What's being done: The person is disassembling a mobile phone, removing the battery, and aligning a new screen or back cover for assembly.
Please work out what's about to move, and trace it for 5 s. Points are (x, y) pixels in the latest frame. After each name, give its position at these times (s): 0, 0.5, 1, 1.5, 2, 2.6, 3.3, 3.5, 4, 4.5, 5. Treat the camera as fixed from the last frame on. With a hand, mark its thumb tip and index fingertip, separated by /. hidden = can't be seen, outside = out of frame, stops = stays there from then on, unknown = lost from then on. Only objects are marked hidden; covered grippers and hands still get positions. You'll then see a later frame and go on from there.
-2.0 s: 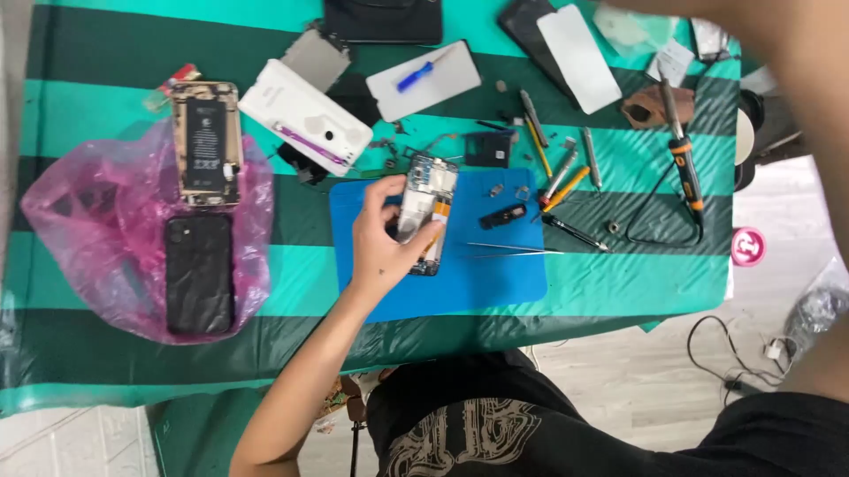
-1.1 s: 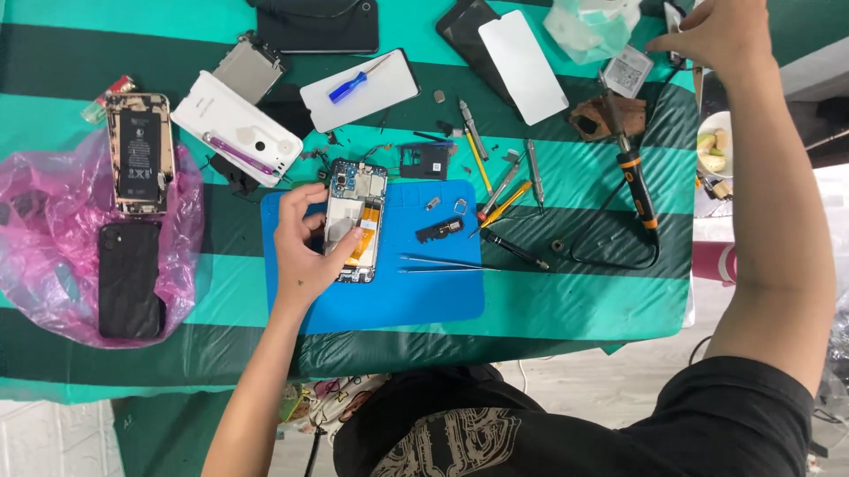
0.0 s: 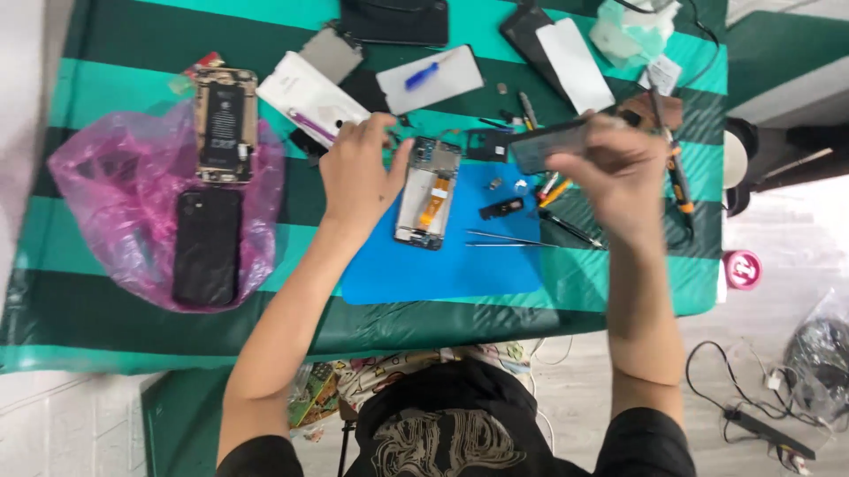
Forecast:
silver foil-backed Samsung battery: (553, 146) (427, 143) (447, 135) (444, 143) (440, 144) (436, 150) (453, 156) (452, 156) (452, 156) (453, 157) (448, 149)
left hand: (415, 146)/(401, 128) (422, 167)/(418, 136) (438, 171)/(431, 139) (435, 172)/(429, 153) (437, 173)/(425, 150) (439, 172)/(425, 155) (443, 190)/(437, 171) (441, 190)/(438, 170) (439, 193)/(434, 173) (442, 192)/(440, 175) (440, 185)/(436, 166)
right hand: (542, 162)/(572, 160) (457, 153)/(453, 160) (458, 164)/(462, 157) (449, 175)/(452, 148) (445, 182)/(449, 150) (441, 188)/(446, 161) (450, 182)/(460, 163) (451, 181)/(458, 162) (454, 190)/(460, 166) (455, 186)/(464, 168) (446, 191)/(455, 160)

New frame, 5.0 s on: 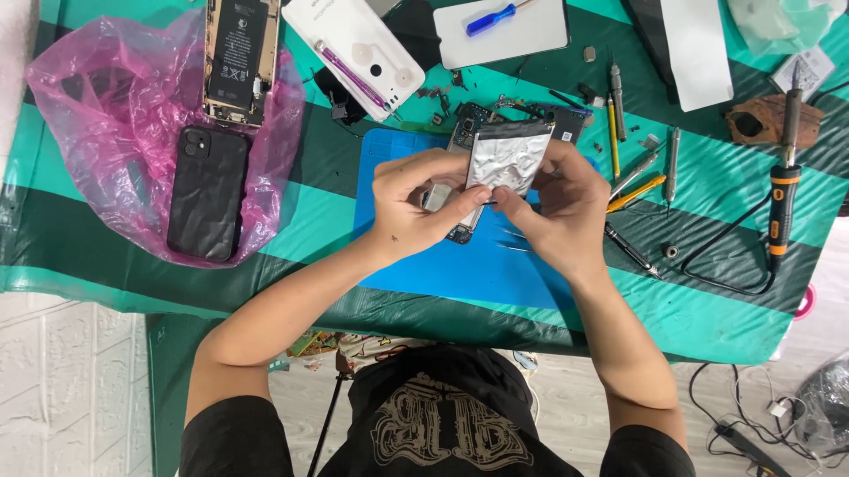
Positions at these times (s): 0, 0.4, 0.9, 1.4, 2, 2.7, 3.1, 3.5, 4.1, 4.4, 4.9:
silver foil-backed Samsung battery: (507, 159) (505, 152) (486, 141) (478, 144) (485, 153) (483, 145) (486, 143) (488, 140) (497, 144) (503, 150) (501, 149)
left hand: (484, 186)/(484, 162) (484, 179)/(483, 156) (474, 181)/(457, 160) (485, 181)/(461, 149) (488, 186)/(468, 162) (487, 182)/(467, 160) (474, 178)/(459, 161) (480, 171)/(470, 148) (488, 178)/(481, 138) (487, 177)/(485, 137) (492, 183)/(487, 133)
right hand: (489, 189)/(510, 153) (504, 179)/(511, 141) (500, 168)/(514, 166) (501, 162)/(510, 157) (512, 156)/(523, 155) (512, 157)/(523, 157) (509, 161)/(532, 151) (503, 162)/(524, 141) (494, 172)/(508, 152) stops

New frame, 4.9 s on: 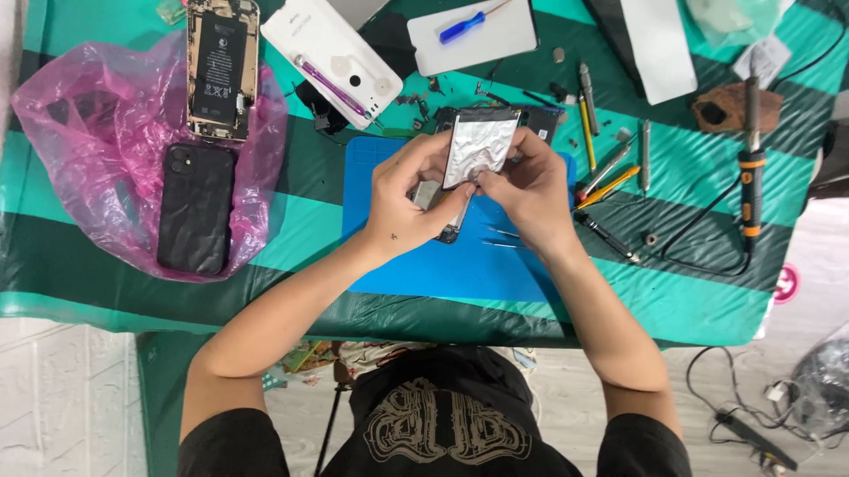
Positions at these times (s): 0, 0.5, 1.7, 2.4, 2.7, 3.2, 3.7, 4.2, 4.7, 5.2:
silver foil-backed Samsung battery: (479, 147) (481, 150) (459, 160) (466, 164) stops
left hand: (471, 179)/(463, 131) (472, 184)/(464, 134) (462, 183)/(460, 135) (457, 179)/(468, 143) stops
right hand: (479, 171)/(491, 153) (476, 172)/(490, 155) (488, 166)/(500, 157) (500, 157)/(493, 158) stops

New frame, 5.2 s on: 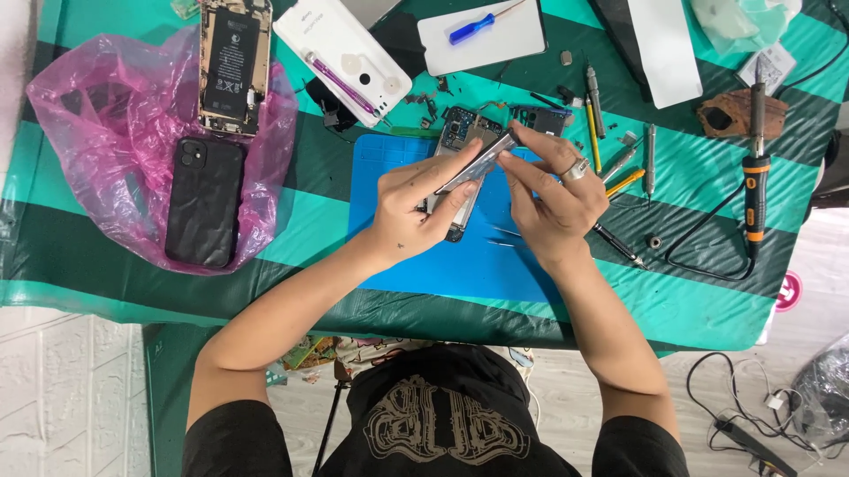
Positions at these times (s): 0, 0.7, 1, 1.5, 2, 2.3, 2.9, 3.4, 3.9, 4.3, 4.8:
silver foil-backed Samsung battery: (476, 164) (472, 163) (473, 159) (471, 169) (458, 167) (455, 168) (464, 168) (476, 153) (472, 169) (473, 176) (471, 185)
left hand: (467, 180)/(477, 146) (463, 181)/(470, 142) (466, 179)/(473, 140) (469, 182)/(476, 146) (462, 172)/(468, 149) (451, 173)/(462, 150) (449, 180)/(468, 151) (467, 174)/(456, 118) (467, 172)/(463, 143) (465, 174)/(463, 156) (457, 178)/(457, 165)
right hand: (509, 156)/(497, 159) (508, 158)/(496, 161) (507, 155)/(496, 159) (487, 172)/(513, 141) (489, 168)/(493, 143) (490, 169)/(494, 140) (474, 184)/(497, 142) (480, 178)/(524, 100) (475, 180)/(497, 138) (471, 177)/(488, 150) (481, 177)/(492, 157)

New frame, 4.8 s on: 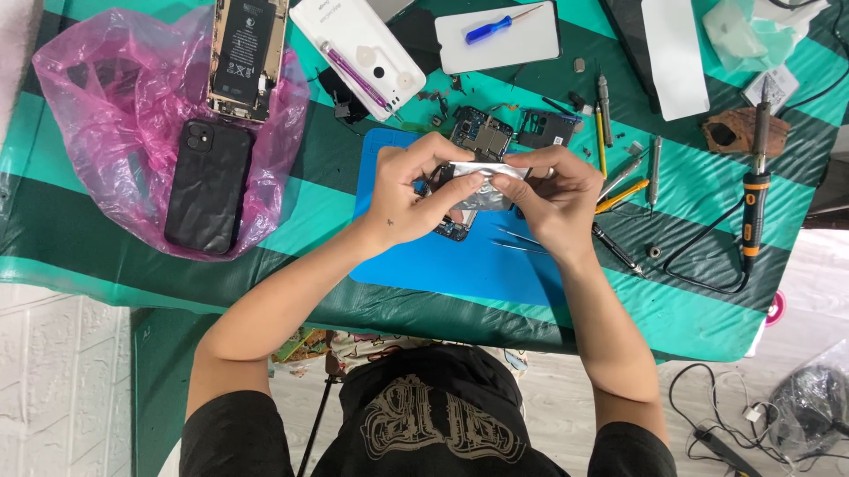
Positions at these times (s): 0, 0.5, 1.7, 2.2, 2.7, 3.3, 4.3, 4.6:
opened phone chassis with orange flex cable: (467, 174) (467, 174) (467, 174) (465, 170) (471, 127) (482, 98) (489, 116) (490, 117)
silver foil-backed Samsung battery: (483, 183) (484, 171) (572, 107) (579, 120) (606, 122) (533, 144) (510, 141) (507, 141)
left hand: (470, 174)/(471, 161) (481, 169)/(488, 162) (454, 131)/(446, 132) (442, 153)/(446, 124) (448, 126)/(441, 113) (464, 150)/(449, 138) (462, 161)/(450, 147) (463, 160)/(449, 148)
right hand: (492, 175)/(504, 156) (499, 181)/(514, 165) (575, 127)/(581, 97) (581, 128)/(588, 102) (617, 120)/(577, 99) (510, 186)/(544, 133) (473, 178)/(517, 133) (470, 179)/(512, 135)

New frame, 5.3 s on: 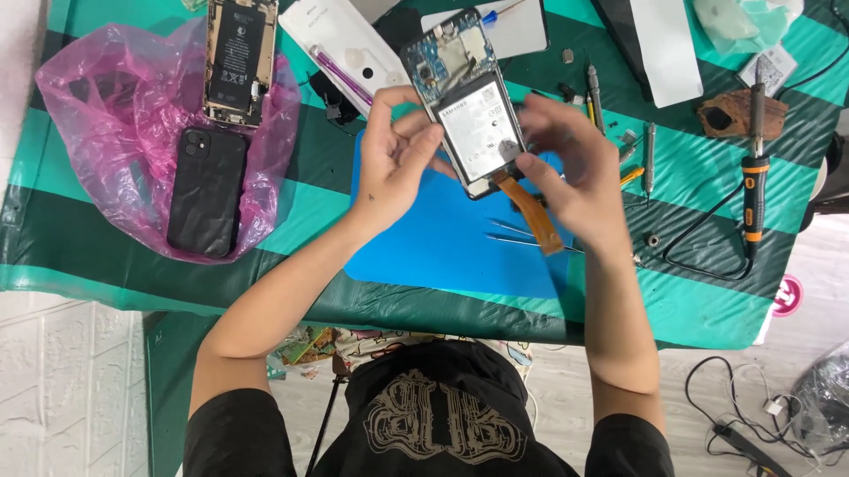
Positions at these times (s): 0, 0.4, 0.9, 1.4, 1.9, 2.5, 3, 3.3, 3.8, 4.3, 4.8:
opened phone chassis with orange flex cable: (466, 103) (476, 96) (475, 100) (491, 121) (484, 126) (470, 117) (454, 116) (456, 110) (458, 120) (460, 123) (470, 125)
silver foil-backed Samsung battery: (479, 130) (475, 124) (474, 126) (486, 147) (478, 152) (471, 142) (448, 139) (450, 136) (453, 144) (457, 144) (466, 144)
left hand: (434, 134)/(428, 107) (469, 167)/(426, 63) (465, 162)/(424, 68) (469, 168)/(446, 88) (463, 156)/(445, 91) (450, 138)/(448, 100) (469, 160)/(420, 69) (469, 166)/(429, 97) (437, 127)/(438, 106) (428, 123)/(438, 118) (440, 139)/(453, 132)
right hand: (519, 155)/(528, 103) (505, 161)/(514, 120) (500, 161)/(509, 123) (507, 148)/(513, 136) (500, 153)/(507, 140) (526, 189)/(512, 190) (462, 182)/(476, 167) (464, 180)/(477, 166) (463, 176)/(482, 161) (485, 151)/(492, 145) (498, 139)/(498, 132)

